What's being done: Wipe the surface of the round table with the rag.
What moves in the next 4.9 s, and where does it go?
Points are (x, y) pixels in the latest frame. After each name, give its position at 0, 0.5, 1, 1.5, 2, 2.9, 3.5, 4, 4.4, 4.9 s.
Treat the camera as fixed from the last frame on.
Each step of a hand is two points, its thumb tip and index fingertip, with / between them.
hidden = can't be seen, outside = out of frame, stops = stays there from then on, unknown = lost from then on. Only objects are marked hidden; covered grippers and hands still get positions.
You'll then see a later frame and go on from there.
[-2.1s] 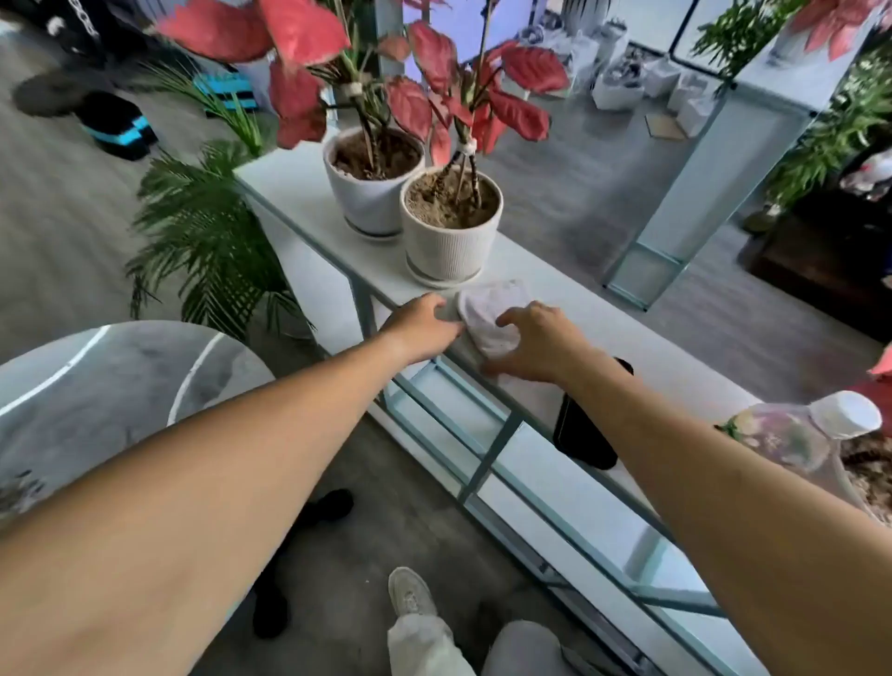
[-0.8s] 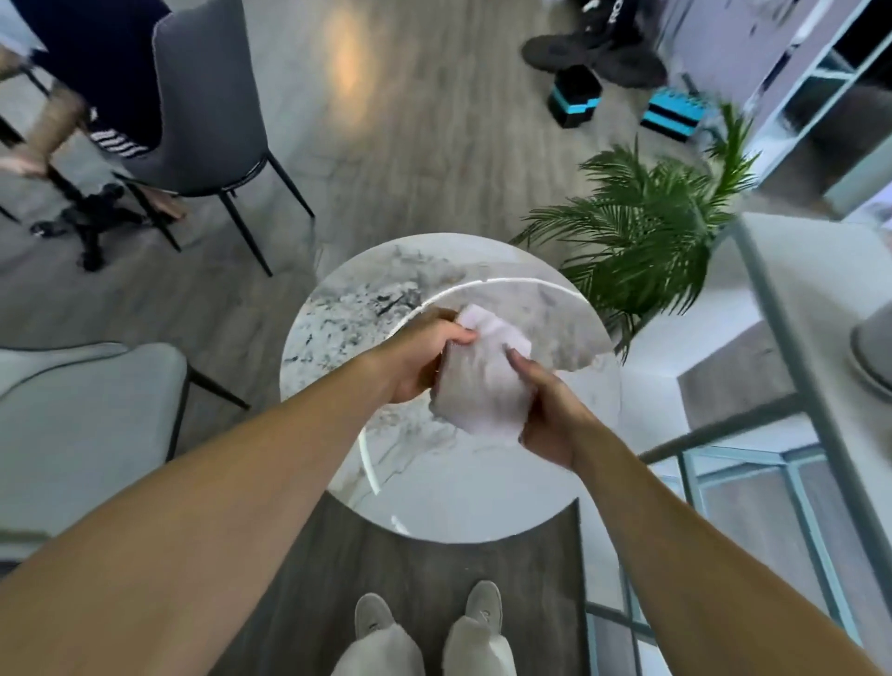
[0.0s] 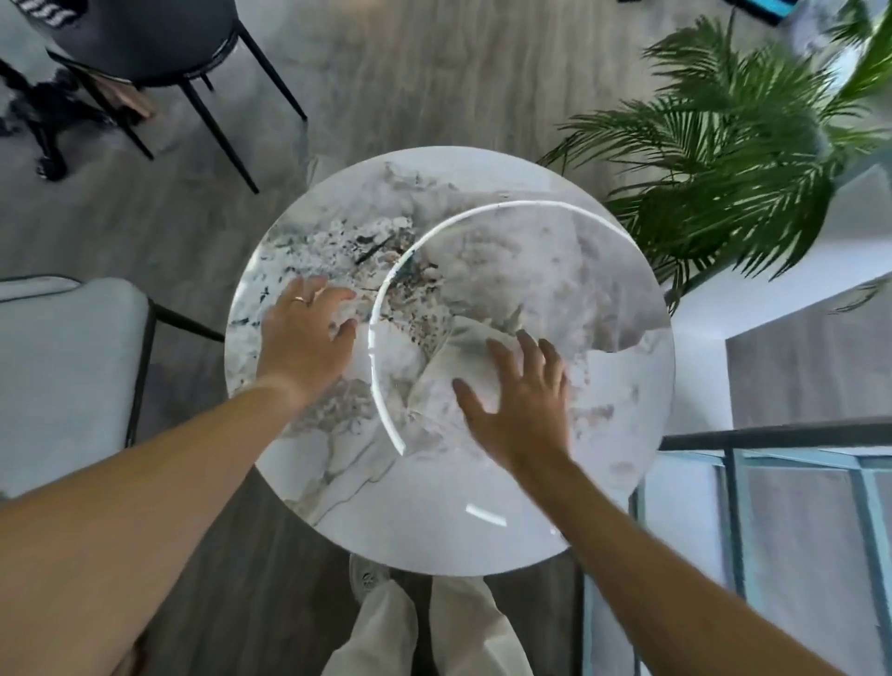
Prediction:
white cloth rag: (474, 381) (490, 271) (462, 274) (454, 258) (413, 230) (382, 166) (424, 256) (495, 290) (548, 295) (604, 395)
left hand: (350, 323)/(355, 302) (351, 320)/(332, 286) (346, 316)/(334, 285) (319, 320)/(308, 289) (302, 324)/(290, 295) (326, 318)/(303, 300) (374, 326)/(358, 291) (429, 306)/(417, 270) (491, 319)/(481, 275) (517, 399)/(521, 348)
right hand: (454, 377)/(496, 346) (454, 240)/(497, 207) (448, 263)/(456, 223) (443, 258)/(429, 216) (403, 226)/(398, 191) (366, 171)/(377, 146) (421, 259)/(406, 227) (489, 280)/(486, 246) (542, 292)/(542, 261) (594, 410)/(600, 370)

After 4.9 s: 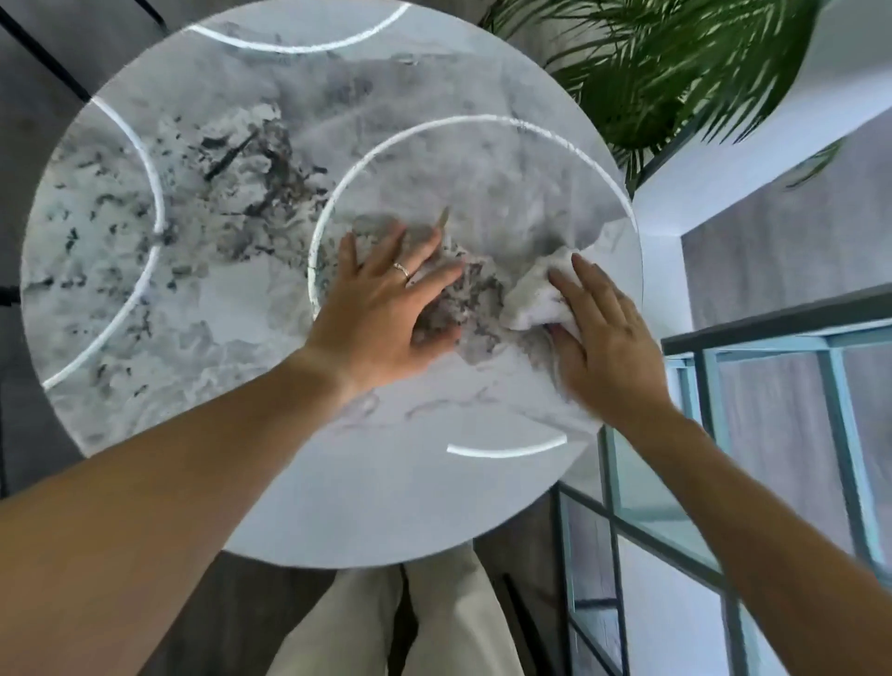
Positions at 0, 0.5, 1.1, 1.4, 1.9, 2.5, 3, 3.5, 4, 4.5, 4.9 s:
white cloth rag: (560, 304) (538, 374) (566, 296) (393, 472) (339, 474) (261, 497) (200, 512) (78, 360) (58, 193) (71, 131) (109, 120)
left hand: (454, 326)/(452, 262) (413, 407)/(423, 341) (299, 402)/(300, 345) (261, 391)/(259, 333) (205, 371)/(201, 324) (150, 348)/(153, 312) (52, 323)/(21, 309) outside/(57, 283) outside/(71, 250) (22, 204)/(82, 214) (86, 150)/(101, 166)
right hand: (550, 324)/(553, 275) (540, 363)/(548, 309) (548, 309)/(562, 263) (395, 507)/(377, 443) (352, 470)/(312, 423) (267, 484)/(214, 437) (232, 533)/(158, 495) (96, 391)/(55, 341) (56, 200)/(35, 158) (45, 119)/(81, 112) (43, 61)/(100, 95)

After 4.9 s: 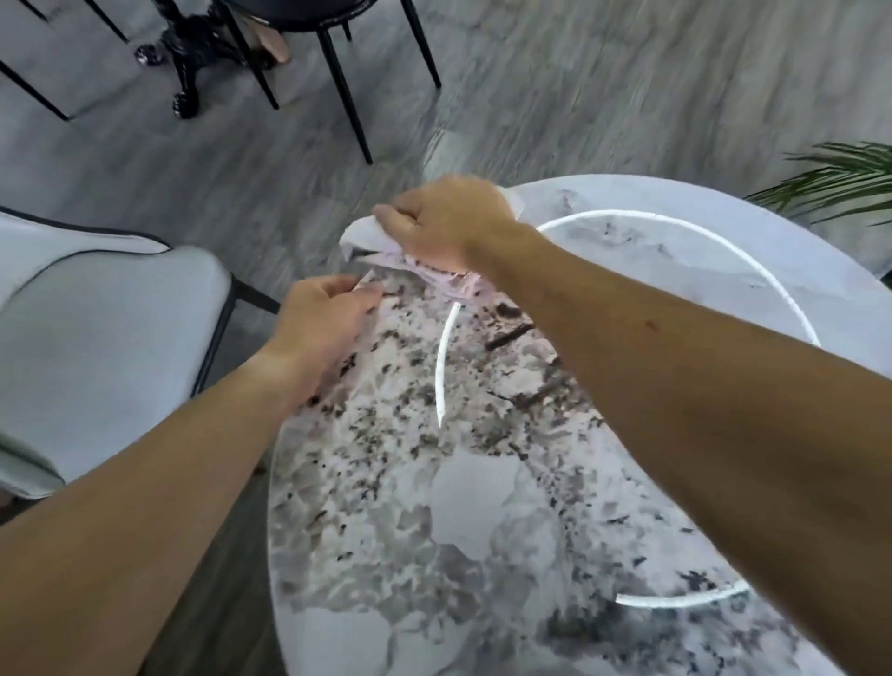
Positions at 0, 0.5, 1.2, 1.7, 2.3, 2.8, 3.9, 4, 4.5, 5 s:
white cloth rag: (411, 248) (479, 213) (652, 211) (840, 304) outside outside outside outside outside outside
left hand: (384, 278)/(390, 296) (476, 235)/(449, 240) (647, 241)/(587, 185) (815, 338)/(784, 248) outside outside outside/(514, 615) (472, 668)/(462, 575) (391, 577)/(347, 511) (261, 476)/(297, 471)
right hand: (390, 198)/(412, 219) (457, 170)/(471, 195) (675, 154)/(671, 190) (872, 243)/(861, 285) outside outside outside outside outside outside

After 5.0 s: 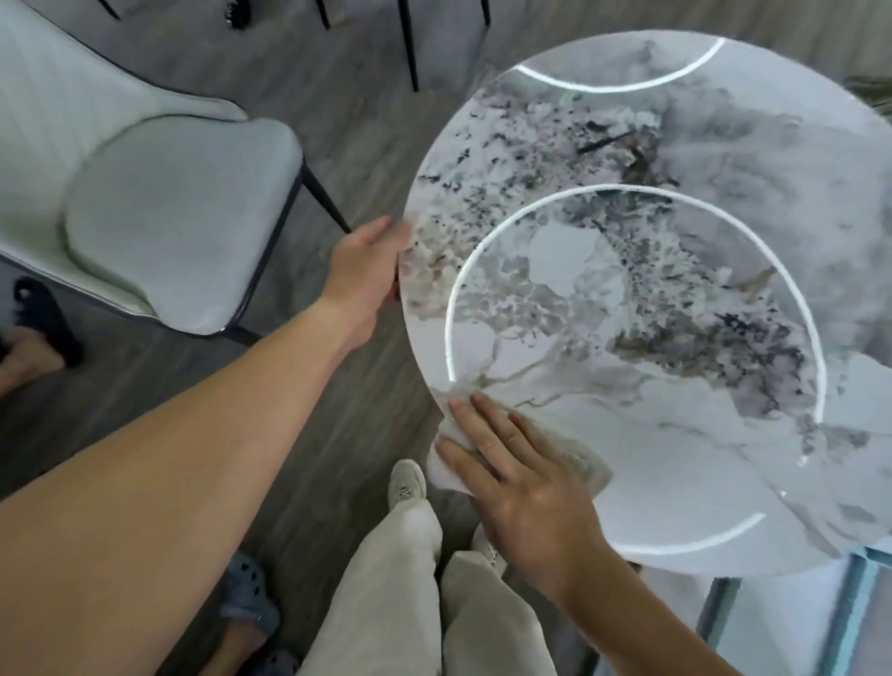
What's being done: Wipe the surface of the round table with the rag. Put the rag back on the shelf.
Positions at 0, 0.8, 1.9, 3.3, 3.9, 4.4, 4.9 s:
white cloth rag: (509, 449) (401, 202) (584, 73) (786, 281) (755, 421) outside hidden
left hand: (405, 220)/(421, 236) (360, 124)/(434, 186) (565, 63)/(554, 75) (653, 220)/(672, 184) (736, 430)/(692, 430) outside unknown
right hand: (476, 464)/(444, 432) (404, 203)/(412, 183) (584, 5)/(593, 43) (794, 265)/(828, 227) (778, 444)/(830, 416) outside unknown

